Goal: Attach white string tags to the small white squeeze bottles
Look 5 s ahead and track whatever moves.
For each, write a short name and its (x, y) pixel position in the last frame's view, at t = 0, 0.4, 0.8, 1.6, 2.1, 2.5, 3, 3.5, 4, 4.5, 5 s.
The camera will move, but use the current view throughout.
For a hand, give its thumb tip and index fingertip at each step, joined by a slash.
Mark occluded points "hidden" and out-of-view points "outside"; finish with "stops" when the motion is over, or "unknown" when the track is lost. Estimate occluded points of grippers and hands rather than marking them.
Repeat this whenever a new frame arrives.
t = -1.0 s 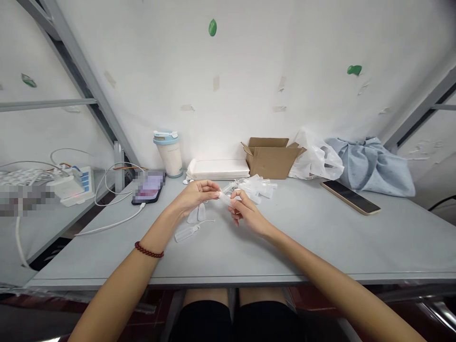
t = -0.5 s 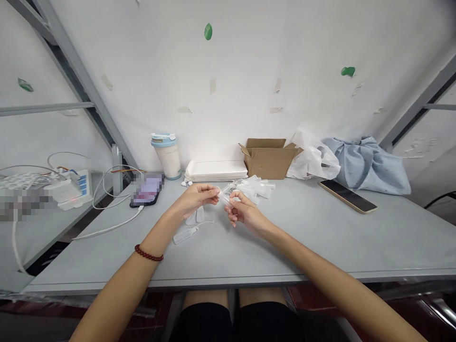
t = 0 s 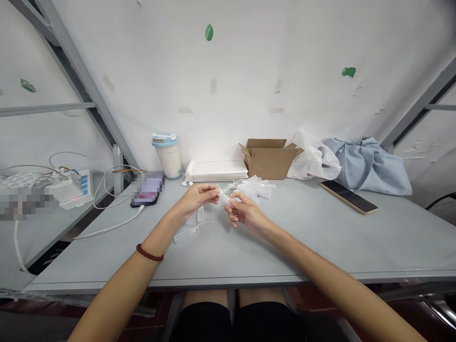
left hand: (222, 191)/(221, 195) (223, 189)/(215, 199) (222, 189)/(212, 201) (223, 190)/(221, 198) (225, 194)/(223, 200) (226, 191)/(220, 202) (224, 192)/(219, 203) (224, 194)/(224, 200) (225, 193)/(220, 204) (230, 198)/(226, 206) (225, 195)/(223, 204)
right hand: (230, 200)/(233, 200) (226, 203)/(232, 202) (226, 203)/(232, 203) (229, 198)/(231, 201) (226, 202)/(227, 212) (225, 202)/(228, 211) (226, 204)/(228, 205) (228, 200)/(232, 208) (230, 203)/(231, 198) (234, 193)/(241, 208) (234, 192)/(238, 209)

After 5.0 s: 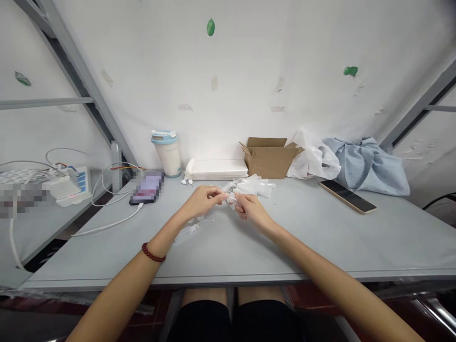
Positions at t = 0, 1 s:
small white squeeze bottle with string tag: (232, 199) (195, 186)
left hand: (226, 193)/(223, 202) (194, 190)/(199, 182)
right hand: (235, 190)/(238, 207) (243, 192)/(239, 185)

